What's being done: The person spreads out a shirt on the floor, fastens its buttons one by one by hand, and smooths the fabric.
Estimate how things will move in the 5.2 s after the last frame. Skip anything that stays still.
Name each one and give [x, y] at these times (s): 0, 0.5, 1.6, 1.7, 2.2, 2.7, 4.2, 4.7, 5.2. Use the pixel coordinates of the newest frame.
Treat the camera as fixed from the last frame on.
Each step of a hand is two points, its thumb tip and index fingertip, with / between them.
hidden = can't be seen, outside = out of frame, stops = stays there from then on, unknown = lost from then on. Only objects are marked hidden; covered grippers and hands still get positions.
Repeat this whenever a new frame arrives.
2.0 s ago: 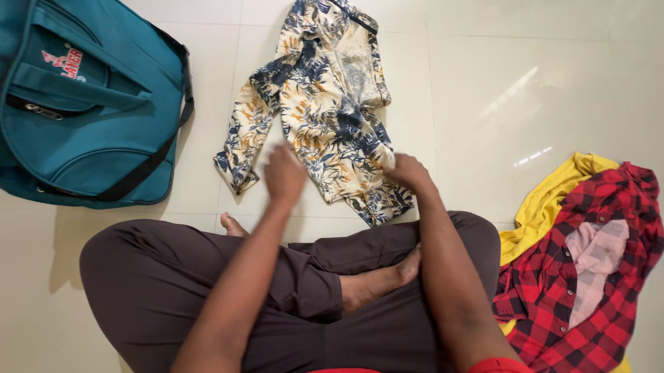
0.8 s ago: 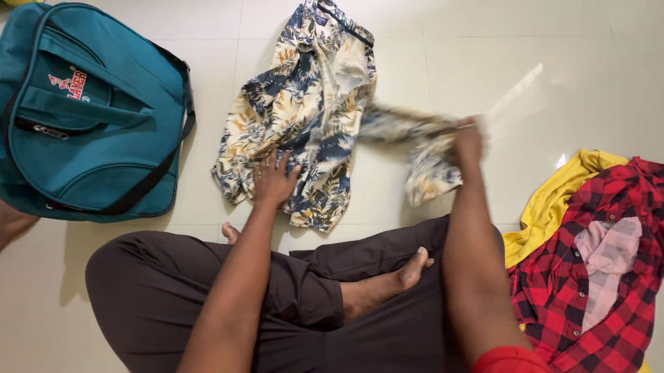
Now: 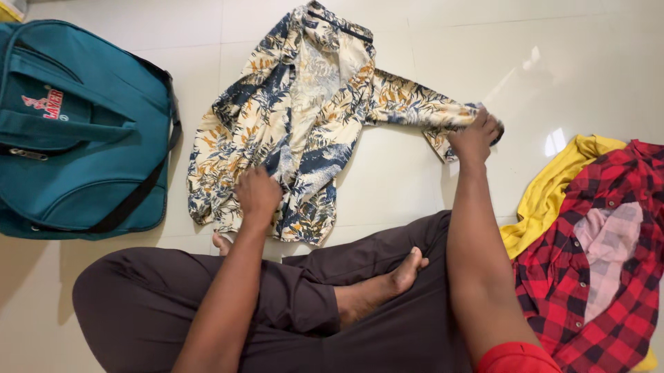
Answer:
cream and navy leaf-print shirt: [306, 126] [294, 122] [301, 137] [300, 136] [301, 128] [300, 139] [318, 126] [311, 143] [318, 137]
left hand: [276, 180]/[262, 169] [298, 161]/[286, 144] [310, 169]/[303, 172] [330, 143]/[327, 142] [374, 72]/[371, 73] [278, 104]/[267, 86] [313, 153]/[299, 134] [269, 213]/[270, 206] [307, 211]/[300, 190]
right hand: [442, 132]/[476, 109] [421, 153]/[416, 145] [373, 162]/[379, 151] [367, 160]/[374, 149] [355, 163]/[354, 135] [371, 133]/[379, 120] [366, 136]/[375, 125] [380, 164]/[381, 165] [371, 169]/[374, 171]

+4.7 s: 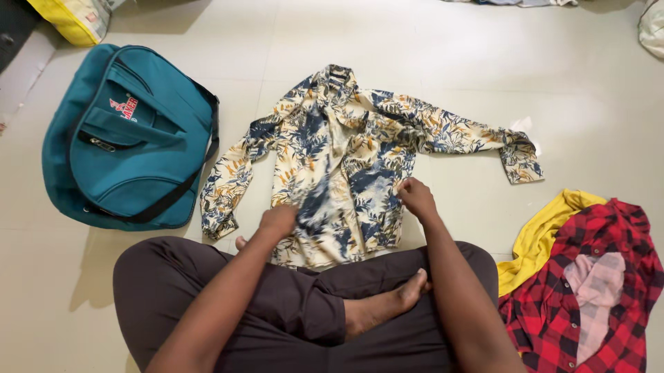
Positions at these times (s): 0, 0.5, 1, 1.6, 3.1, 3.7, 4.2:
cream and navy leaf-print shirt: [338, 166] [345, 161] stops
left hand: [294, 221]/[295, 216] [329, 222]/[324, 204] [334, 211]/[337, 203] [324, 208]/[320, 201] [287, 169]/[285, 174] [309, 206]/[306, 199] [307, 217]/[297, 177]
right hand: [396, 191]/[396, 193] [388, 194]/[390, 197] [368, 193]/[374, 192] [361, 195]/[372, 185] [390, 182]/[390, 184] [359, 208]/[362, 210] [375, 197]/[385, 183]

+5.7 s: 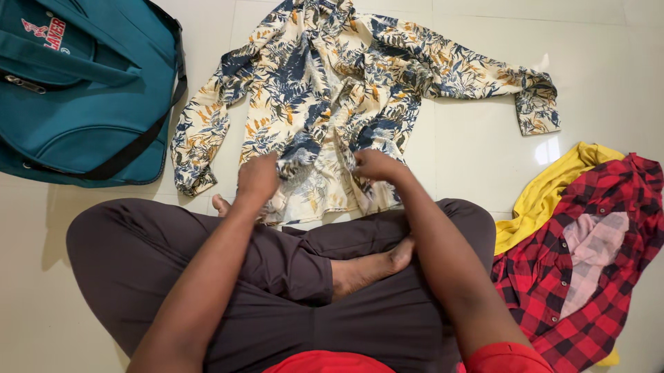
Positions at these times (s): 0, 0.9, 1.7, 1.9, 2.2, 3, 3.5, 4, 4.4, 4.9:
cream and navy leaf-print shirt: [330, 112] [334, 110] [352, 110] [354, 111] [358, 114] [346, 101] [342, 107] [341, 102] [348, 108] [346, 113]
left hand: [271, 174]/[276, 162] [280, 193]/[277, 146] [358, 53]/[357, 41] [368, 33]/[369, 19] [376, 34]/[377, 27] [330, 81]/[320, 58] [320, 84]/[308, 63] [355, 89]/[353, 81] [377, 77]/[359, 65] [365, 52]/[367, 52]
right hand: [356, 172]/[359, 169] [360, 170]/[374, 122] [353, 133]/[359, 136] [352, 126]/[356, 128] [352, 125]/[355, 126] [386, 106]/[400, 89] [390, 104]/[405, 86] [350, 157]/[356, 142] [348, 155]/[356, 133] [350, 150]/[356, 132]

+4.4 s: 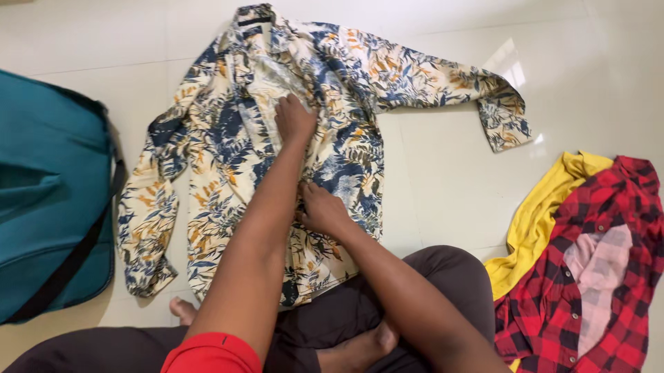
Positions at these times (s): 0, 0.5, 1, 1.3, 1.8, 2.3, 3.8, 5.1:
cream and navy leaf-print shirt: [290, 155] [291, 159] [288, 159] [290, 152] [289, 155] [291, 149] [279, 178] [281, 178]
left hand: [317, 110]/[295, 100] [300, 79]/[303, 78] [283, 79]/[276, 59] [269, 57]/[254, 32] [260, 72]/[240, 55] [244, 45]/[238, 47] [305, 260]/[299, 255] [254, 289]/[221, 227]
right hand: [299, 215]/[303, 186] [299, 211]/[302, 188] [303, 212]/[310, 196] [303, 212]/[311, 197] [302, 212]/[312, 198] [301, 207]/[312, 198] [368, 214]/[382, 208] [369, 179]/[387, 160]

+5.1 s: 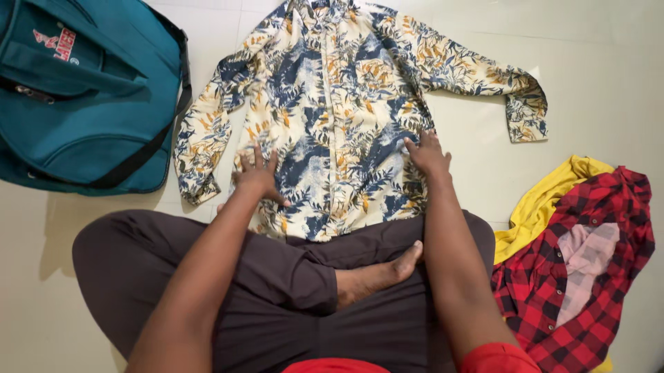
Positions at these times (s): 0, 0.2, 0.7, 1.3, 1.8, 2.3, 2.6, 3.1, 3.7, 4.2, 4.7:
cream and navy leaf-print shirt: [334, 119] [339, 112] [350, 102] [344, 99] [346, 106] [347, 107] [346, 104] [349, 104] [347, 104] [342, 113] [340, 112]
left hand: [290, 206]/[274, 150] [289, 159]/[273, 131] [273, 49]/[262, 34] [275, 40]/[265, 25] [254, 67]/[246, 44] [313, 81]/[303, 56] [311, 80]/[302, 53] [312, 87]/[301, 62] [278, 177]/[254, 143] [257, 189]/[236, 169] [263, 174]/[258, 174]
right hand: [407, 139]/[425, 129] [412, 133]/[423, 134] [365, 136]/[373, 116] [363, 130]/[369, 112] [407, 113]/[427, 102] [456, 74]/[474, 66] [468, 72]/[483, 59] [403, 125]/[414, 104] [377, 172]/[379, 164] [347, 195]/[352, 195] [409, 153]/[416, 140]

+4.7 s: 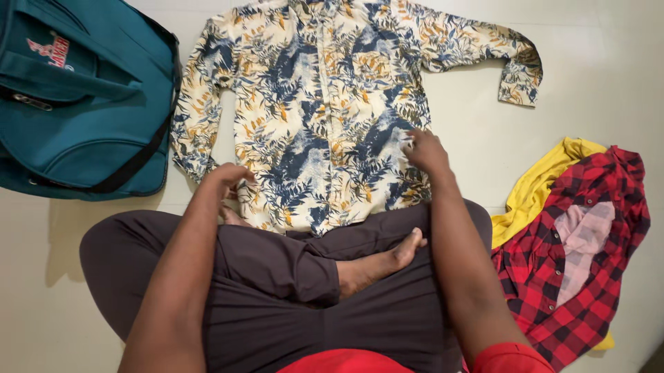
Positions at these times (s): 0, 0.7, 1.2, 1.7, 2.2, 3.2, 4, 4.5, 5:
cream and navy leaf-print shirt: [328, 112] [335, 108] [338, 99] [334, 101] [334, 99] [346, 107] [329, 100] [330, 89] [336, 94]
left hand: [254, 180]/[250, 180] [311, 144]/[298, 120] [313, 125]/[301, 98] [346, 56]/[334, 35] [338, 62]/[328, 39] [275, 187]/[265, 185] [252, 130]/[249, 134] [302, 110]/[295, 107] [339, 67]/[320, 54]
right hand: [400, 150]/[406, 136] [374, 127]/[382, 113] [365, 129]/[373, 108] [366, 107]/[370, 106] [379, 113]/[382, 117] [435, 172]/[442, 170] [400, 144]/[408, 136] [336, 129]/[348, 124] [345, 129]/[345, 123]

